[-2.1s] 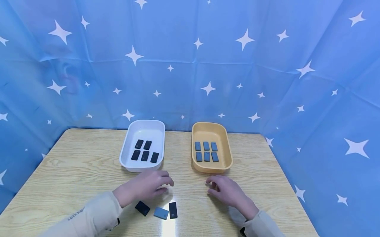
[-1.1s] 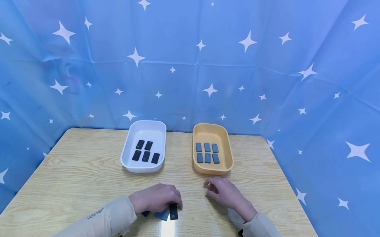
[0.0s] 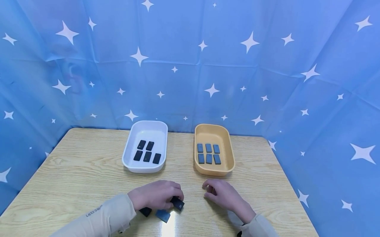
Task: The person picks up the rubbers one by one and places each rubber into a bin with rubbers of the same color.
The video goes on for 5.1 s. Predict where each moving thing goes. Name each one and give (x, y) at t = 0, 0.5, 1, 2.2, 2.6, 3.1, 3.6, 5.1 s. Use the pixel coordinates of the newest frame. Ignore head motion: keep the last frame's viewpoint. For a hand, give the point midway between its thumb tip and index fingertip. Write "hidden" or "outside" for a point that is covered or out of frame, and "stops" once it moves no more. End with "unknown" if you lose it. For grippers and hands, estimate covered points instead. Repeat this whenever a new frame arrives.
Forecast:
black rubber: (177, 203) (176, 197) (174, 191) (162, 165) (157, 152) (154, 142) (158, 140) (160, 146)
left hand: (182, 204) (182, 199) (180, 193) (167, 166) (162, 153) (162, 143) (163, 141) (166, 148)

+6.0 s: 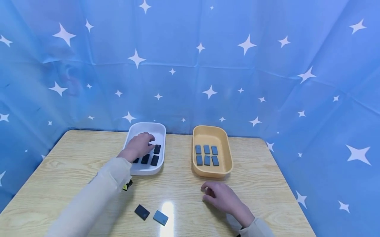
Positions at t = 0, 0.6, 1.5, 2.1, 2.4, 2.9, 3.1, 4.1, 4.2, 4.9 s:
left hand: (159, 143) (161, 160) (157, 188) (148, 187) stops
right hand: (207, 194) (206, 195) (199, 195) (185, 202) (178, 207) (168, 212) (165, 214) (159, 220) stops

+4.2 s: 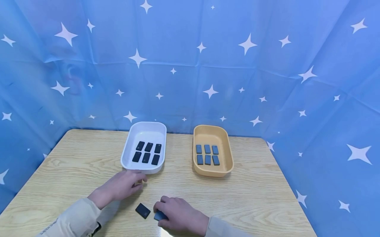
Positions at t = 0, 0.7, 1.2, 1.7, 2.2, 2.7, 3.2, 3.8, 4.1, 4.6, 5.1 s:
blue rubber: (160, 216) (161, 215) (164, 214) (168, 210) (175, 202) (184, 194) (192, 186) (202, 173) (205, 167) (209, 163) (213, 152)
right hand: (160, 219) (160, 218) (164, 216) (170, 213) (176, 204) (185, 195) (193, 186) (202, 173) (206, 167) (209, 162) (215, 153)

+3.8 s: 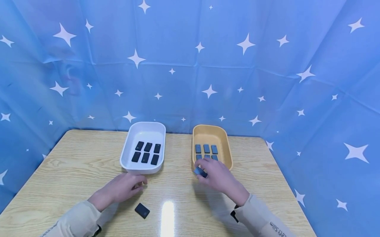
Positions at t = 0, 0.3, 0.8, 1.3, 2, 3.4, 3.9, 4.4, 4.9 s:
blue rubber: (201, 172) (204, 167) (208, 162) (212, 151) (210, 144) (199, 136) (197, 138) stops
left hand: (149, 187) (149, 187) (150, 188) (149, 188) (148, 188) (144, 191) stops
right hand: (201, 172) (205, 167) (208, 162) (214, 152) (213, 145) (204, 139) (203, 140) (203, 140) (204, 135)

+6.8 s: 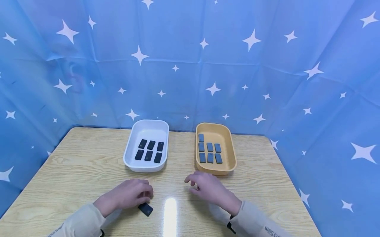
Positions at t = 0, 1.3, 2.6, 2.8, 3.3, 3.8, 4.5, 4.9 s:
black rubber: (145, 209) (146, 209) (151, 203) (152, 203) (153, 197) (155, 183) (154, 159) (149, 145)
left hand: (155, 200) (152, 212) (158, 206) (159, 206) (160, 199) (163, 185) (163, 161) (157, 147)
right hand: (192, 187) (192, 195) (193, 197) stops

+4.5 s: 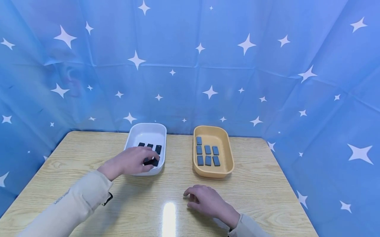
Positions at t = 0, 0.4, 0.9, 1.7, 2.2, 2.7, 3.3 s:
black rubber: (151, 162) (146, 148) (144, 137) (144, 133) (146, 134) (146, 135) (144, 137)
left hand: (160, 164) (155, 150) (150, 138) (148, 136) stops

